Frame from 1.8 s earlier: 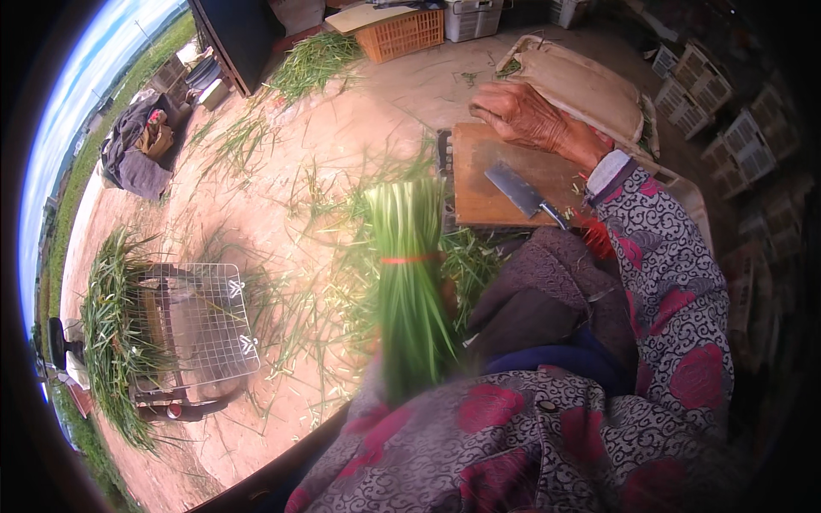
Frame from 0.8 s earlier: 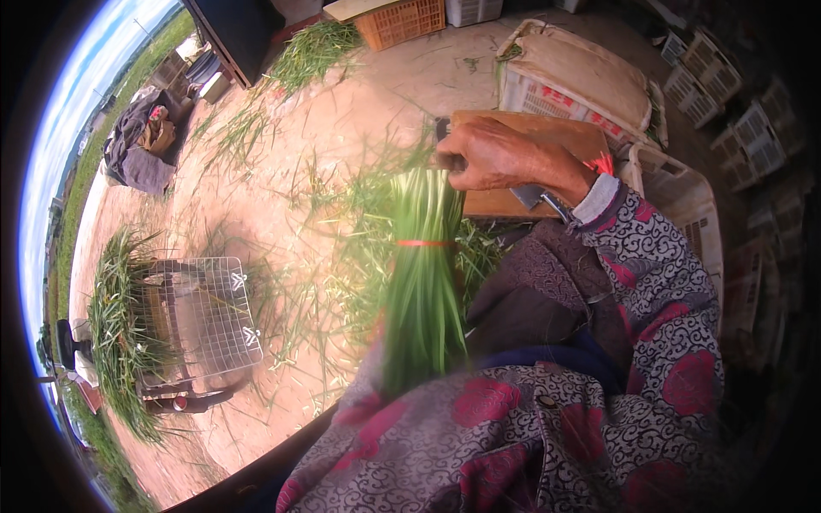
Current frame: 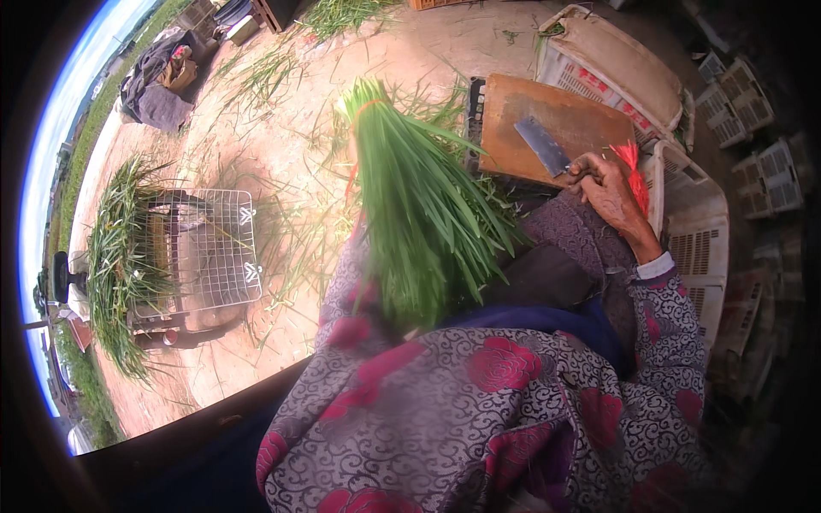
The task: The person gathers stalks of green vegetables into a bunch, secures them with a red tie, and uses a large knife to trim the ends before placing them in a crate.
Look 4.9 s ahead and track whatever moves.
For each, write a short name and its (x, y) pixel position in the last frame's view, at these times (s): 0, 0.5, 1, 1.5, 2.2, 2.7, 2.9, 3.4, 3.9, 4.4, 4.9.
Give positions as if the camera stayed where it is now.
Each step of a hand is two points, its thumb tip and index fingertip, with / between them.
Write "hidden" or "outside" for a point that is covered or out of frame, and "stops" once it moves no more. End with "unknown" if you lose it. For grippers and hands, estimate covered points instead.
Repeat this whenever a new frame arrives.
green vegetable bundle with red tie: (410, 199) (457, 177) (543, 143) (627, 186) (624, 180) (706, 305) (682, 385) (551, 473) (555, 441) (595, 436) hidden
left hand: (360, 136)/(378, 123) (370, 121)/(391, 113) (471, 82)/(494, 87) (603, 107)/(614, 119) (634, 116)/(636, 126) (741, 308)/(738, 278) (685, 411)/(708, 385) (621, 385)/(631, 378) (668, 384)/(678, 378) unknown
right hand: (584, 176)/(574, 173) (606, 238)/(602, 240) (653, 319)/(649, 312) (691, 310)/(690, 312) (656, 307)/(648, 308) (702, 349)/(720, 330) (685, 398)/(691, 391) (564, 475)/(552, 487) (562, 447)/(548, 465) (599, 446)/(600, 453) (656, 307)/(657, 322)

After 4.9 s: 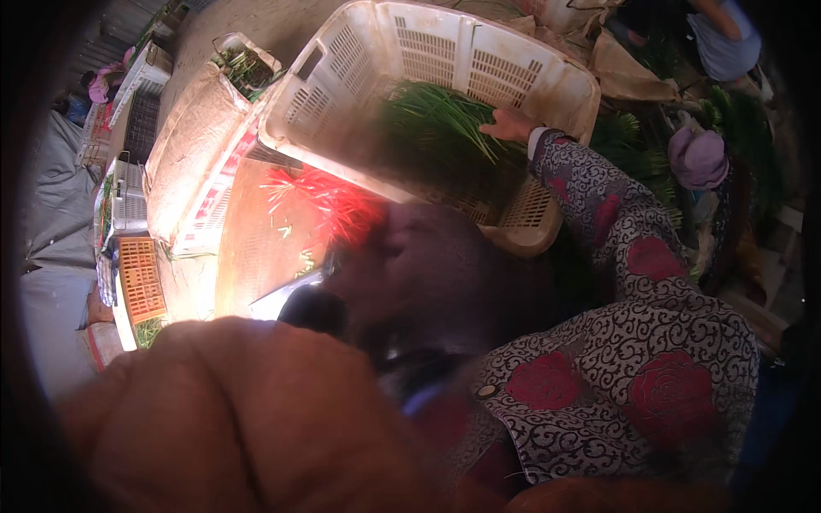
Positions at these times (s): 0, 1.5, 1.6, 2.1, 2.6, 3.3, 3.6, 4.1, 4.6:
loose bunch of green stalks: (443, 126) (439, 134) (435, 135) (424, 140) (434, 131) (428, 114) (432, 112) (397, 187) (257, 457)
right hand: (480, 131)/(500, 129) (504, 152)/(502, 121) (500, 152)/(498, 122) (474, 183)/(477, 163) (495, 148)/(479, 146) (466, 162)/(446, 139) (461, 176)/(444, 155) (482, 227)/(438, 202) (342, 477)/(316, 465)

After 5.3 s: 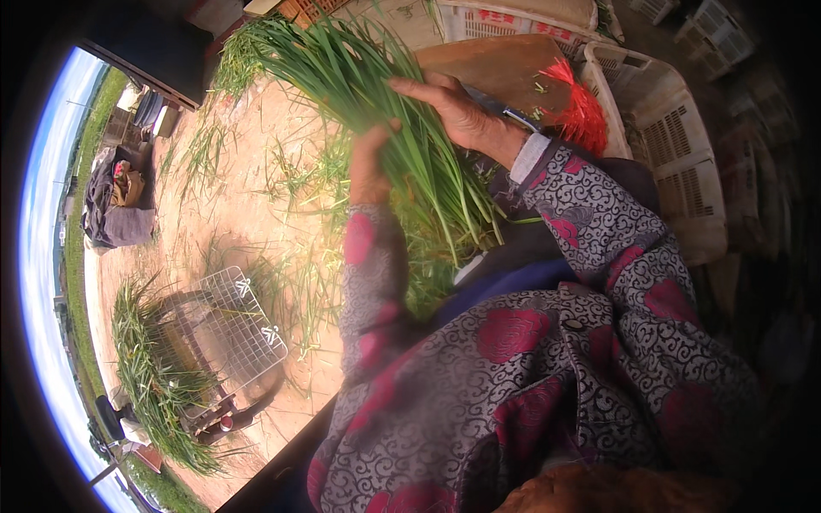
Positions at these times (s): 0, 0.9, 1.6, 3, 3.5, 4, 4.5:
loose bunch of green stalks: (378, 115) (418, 53) (437, 74) (466, 86) (482, 31) (429, 181) (423, 171)
left hand: (387, 122)/(392, 110) (433, 92)/(442, 90) (348, 264)/(351, 267) (469, 259)/(459, 241) (433, 258)/(430, 257) (425, 183)/(459, 174) (443, 188)/(451, 181)
right hand: (397, 85)/(380, 82) (407, 88)/(399, 31) (419, 54)/(418, 48) (449, 66)/(449, 56) (395, 24)/outside (428, 184)/(411, 174) (447, 175)/(445, 167)

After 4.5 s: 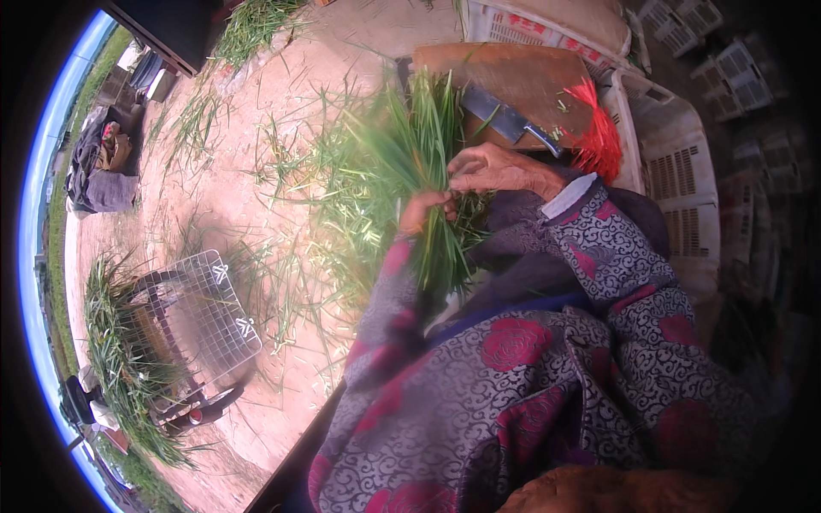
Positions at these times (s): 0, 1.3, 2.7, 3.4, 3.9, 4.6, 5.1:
loose bunch of green stalks: (427, 180) (422, 204) (418, 200) (421, 195) (415, 197) (434, 202) (440, 208)
small handful of green stalks: hidden hidden hidden hidden hidden (555, 74) (502, 146)
left hand: (446, 199)/(454, 192) (441, 268)/(438, 258) (443, 261)/(440, 256) (442, 258)/(444, 260) (441, 256)/(444, 255) (441, 269)/(443, 251) (438, 275)/(445, 247)
right hand: (457, 189)/(452, 178) (478, 128)/(478, 108) (452, 127)/(457, 111) (466, 118)/(469, 122) (455, 176)/(454, 163) (573, 21)/(571, 33) (469, 151)/(489, 147)

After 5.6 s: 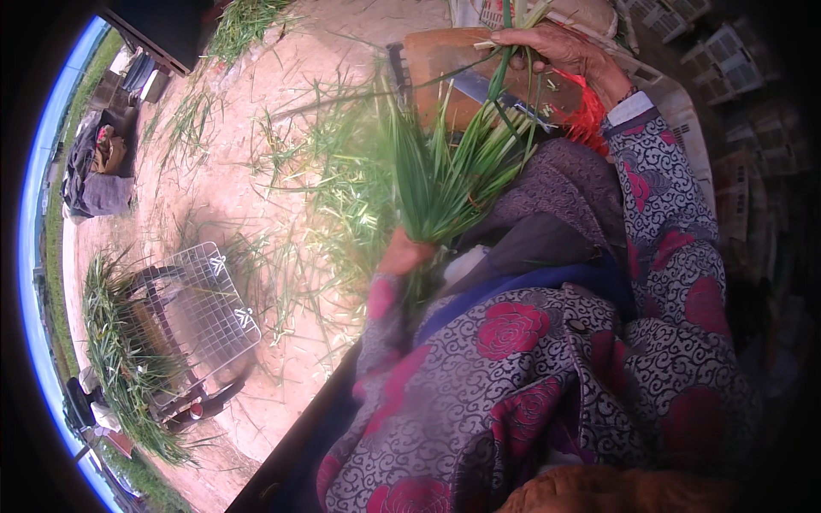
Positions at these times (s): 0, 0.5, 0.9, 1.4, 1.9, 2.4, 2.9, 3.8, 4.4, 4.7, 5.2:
loose bunch of green stalks: (439, 182) (430, 172) (409, 152) (396, 156) (414, 160) (400, 156) (399, 157) (415, 160) (426, 174) (420, 178) (413, 176)
small handful of green stalks: (507, 62) (487, 83) (500, 60) (448, 122) (565, 66) (538, 98) (468, 127) (527, 98) (468, 108) (467, 118) (565, 60)
left hand: (435, 247)/(440, 228) (420, 232)/(426, 219) (406, 223)/(405, 197) (402, 215)/(377, 182) (408, 214)/(381, 180) (398, 207)/(370, 182) (401, 212)/(372, 187) (397, 220)/(377, 184) (408, 223)/(396, 188) (414, 225)/(394, 192) (394, 221)/(373, 194)
right hand: (501, 41)/(504, 55) (468, 68)/(471, 78) (474, 37)/(463, 30) (421, 126)/(432, 135) (558, 30)/(539, 37) (522, 77)/(508, 82) (443, 129)/(444, 120) (529, 81)/(521, 83) (443, 108)/(446, 95) (440, 111)/(446, 114) (588, 32)/(574, 29)

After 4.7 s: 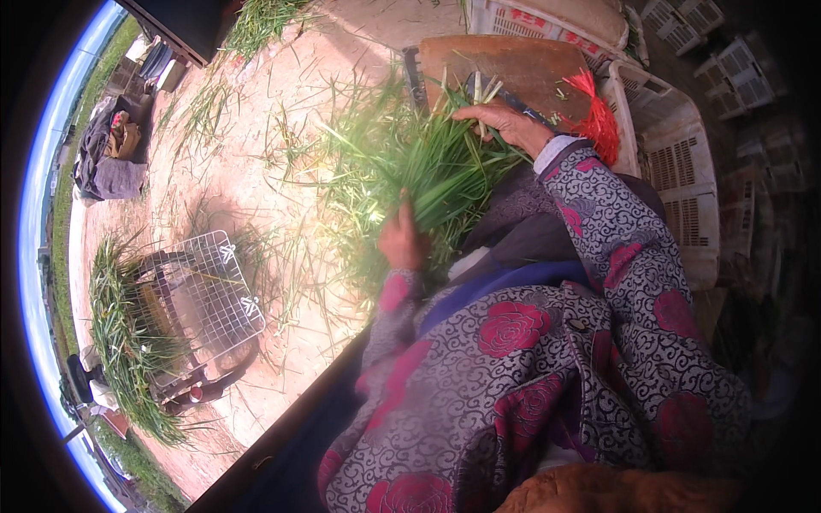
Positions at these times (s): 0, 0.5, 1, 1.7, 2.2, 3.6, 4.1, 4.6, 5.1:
loose bunch of green stalks: (430, 177) (424, 175) (347, 164) (401, 172) (405, 181) (426, 190) (428, 189) (412, 189) (415, 185)
small handful of green stalks: (477, 122) (572, 69) (461, 200) hidden hidden hidden hidden hidden hidden
left hand: (422, 223)/(404, 189) (403, 218)/(384, 190) (341, 208)/(314, 196) (376, 210)/(375, 185) (383, 219)/(374, 190) (399, 215)/(402, 186) (398, 220)/(398, 189) (399, 218)/(395, 188) (396, 216)/(390, 195)
right hand: (452, 114)/(457, 117) (596, 42)/(582, 39) (466, 174)/(460, 161) (432, 111)/(446, 97) (458, 122)/(448, 101) (452, 137)/(467, 125) (525, 23)/(518, 30) (428, 136)/(445, 134) (361, 250)/(372, 251)

